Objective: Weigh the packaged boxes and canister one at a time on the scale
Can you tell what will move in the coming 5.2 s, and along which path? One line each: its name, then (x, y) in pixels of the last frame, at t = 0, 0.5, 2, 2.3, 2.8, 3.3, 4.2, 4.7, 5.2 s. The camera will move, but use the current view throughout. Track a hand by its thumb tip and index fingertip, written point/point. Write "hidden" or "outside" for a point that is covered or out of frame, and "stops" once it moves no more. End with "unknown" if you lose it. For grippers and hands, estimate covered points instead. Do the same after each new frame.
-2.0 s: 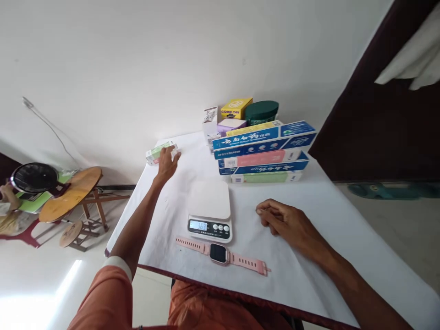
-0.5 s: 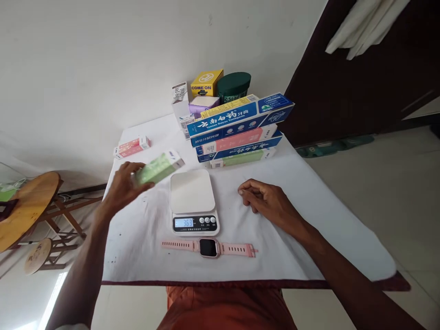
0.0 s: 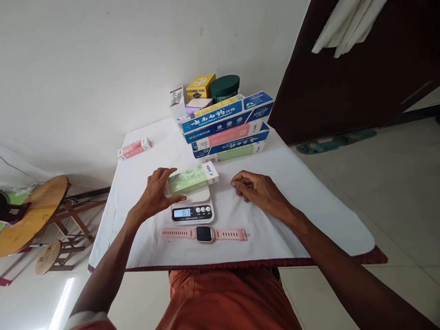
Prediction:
light green toothpaste box: (192, 178) (245, 164) stops
bright pink toothpaste box: (134, 148) (134, 148) (138, 146) (136, 154) (188, 178) (194, 181) (246, 148) (243, 151) (243, 151)
left hand: (184, 195)/(180, 173) (224, 180)/(221, 161) (142, 154)/(141, 142) (139, 160)/(138, 150) (185, 189)/(190, 171) (186, 194)/(189, 171) (237, 159)/(234, 144) (231, 127)/(220, 104) (231, 124)/(224, 108)
right hand: (231, 181)/(234, 187) (334, 139)/(314, 153) (226, 185)/(232, 194) (224, 186)/(231, 193) (225, 188)/(230, 194) (224, 190)/(231, 194) (225, 195)/(226, 195) stops

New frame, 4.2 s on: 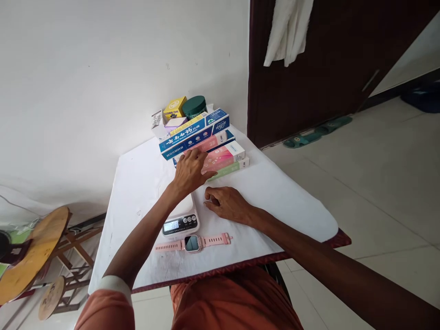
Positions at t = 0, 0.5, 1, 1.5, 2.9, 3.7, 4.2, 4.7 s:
blue toothpaste box: (195, 134) (197, 131) (195, 132) (162, 196) (126, 175) stops
pale pink toothpaste box: (205, 145) (205, 145) (205, 145) (205, 145) (205, 145) (205, 145) (202, 142) (169, 196)
left hand: (211, 169)/(207, 156) (200, 143)/(189, 124) (199, 140)/(191, 128) (165, 205)/(163, 188) (128, 178)/(127, 172) (183, 152)/(179, 141) (197, 154)/(189, 141) (165, 207)/(161, 192)
right hand: (207, 203)/(208, 203) (208, 202)/(208, 203) (208, 202)/(210, 204) (206, 190)/(211, 196) stops

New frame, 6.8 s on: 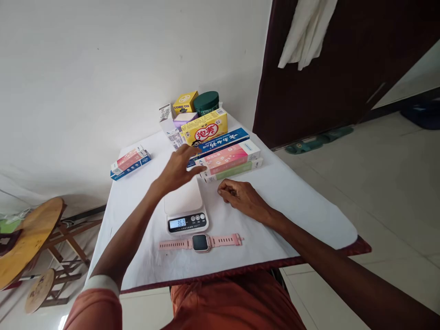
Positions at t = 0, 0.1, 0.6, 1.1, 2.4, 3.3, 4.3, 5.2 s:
bright pink toothpaste box: (227, 159) (227, 159) (227, 159) (227, 159) (227, 159) (227, 159) (227, 159) (217, 149)
blue toothpaste box: (217, 144) (217, 144) (217, 144) (217, 145) (176, 199) (152, 186) (121, 156) (122, 156)
left hand: (204, 166)/(200, 152) (220, 169)/(215, 155) (206, 131)/(194, 117) (190, 166)/(190, 151) (153, 216)/(151, 202) (142, 203)/(136, 187) (137, 156)/(130, 144) (209, 167)/(203, 151)

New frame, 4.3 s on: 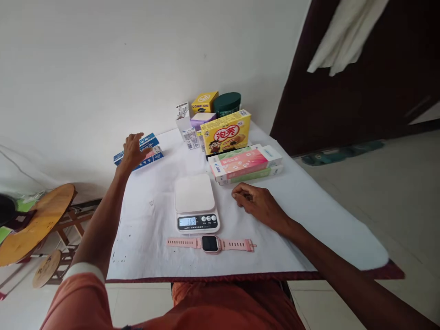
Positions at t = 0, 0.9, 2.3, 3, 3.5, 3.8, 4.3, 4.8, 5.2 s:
light green toothpaste box: (251, 174) (251, 174) (251, 174) (251, 174) (259, 166) (260, 169) (266, 161) (201, 195) (195, 196)
bright pink toothpaste box: (244, 162) (240, 150) (153, 168) (148, 168) stops
left hand: (152, 150)/(147, 137) (228, 168)/(223, 151) (150, 177)/(147, 167) (165, 164)/(162, 154) (236, 180)/(238, 168) (231, 180)/(240, 169) (240, 177)/(240, 161) (184, 206)/(185, 190) (189, 209)/(188, 184)

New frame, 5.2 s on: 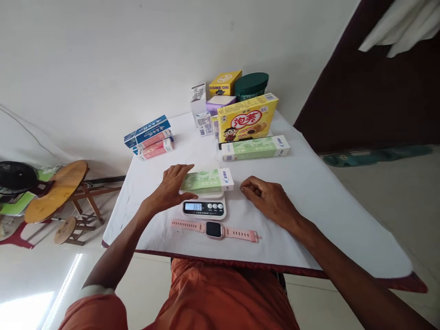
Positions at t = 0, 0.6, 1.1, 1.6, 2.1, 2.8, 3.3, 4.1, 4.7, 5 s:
light green toothpaste box: (205, 181) (154, 143) stops
light green toothpaste box: (255, 148) (255, 148) (255, 148) (255, 148) (255, 148) (255, 148) (255, 148) (255, 148) (262, 143) (267, 143)
yellow snack box: (247, 119) (247, 119) (247, 119) (246, 117) (212, 134) (189, 170) (147, 132) (147, 128) stops
left hand: (195, 194)/(196, 170) (151, 152)/(150, 143) (180, 145)/(176, 132) (240, 120)/(229, 105) (202, 140)/(190, 123) (174, 174)/(166, 161) (140, 136)/(131, 127) (201, 136)/(196, 114) (250, 155)/(255, 142) (256, 157)/(262, 140)

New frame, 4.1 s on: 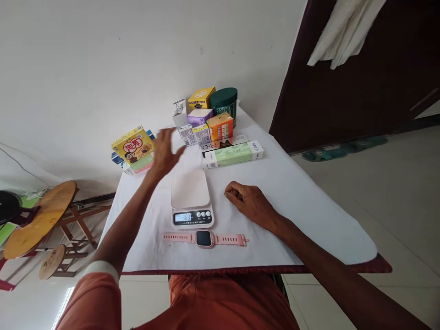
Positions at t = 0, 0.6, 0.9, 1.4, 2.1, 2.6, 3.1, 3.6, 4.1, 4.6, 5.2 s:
light green toothpaste box: (234, 154) (239, 150) (243, 150) (194, 180) (171, 176) (149, 168) stops
slim black and white box: (224, 145) (224, 145) (224, 145) (224, 145) (224, 145) (224, 145) (224, 145) (227, 143) (222, 147) (189, 189) (191, 188)
left hand: (184, 149)/(176, 130) (231, 162)/(234, 149) (236, 163)/(239, 148) (190, 193)/(188, 176) (165, 189)/(163, 175) (146, 177)/(144, 166) (171, 166)/(170, 156) (223, 153)/(220, 144) (210, 155)/(208, 148) (173, 200)/(173, 190) (184, 201)/(180, 185)

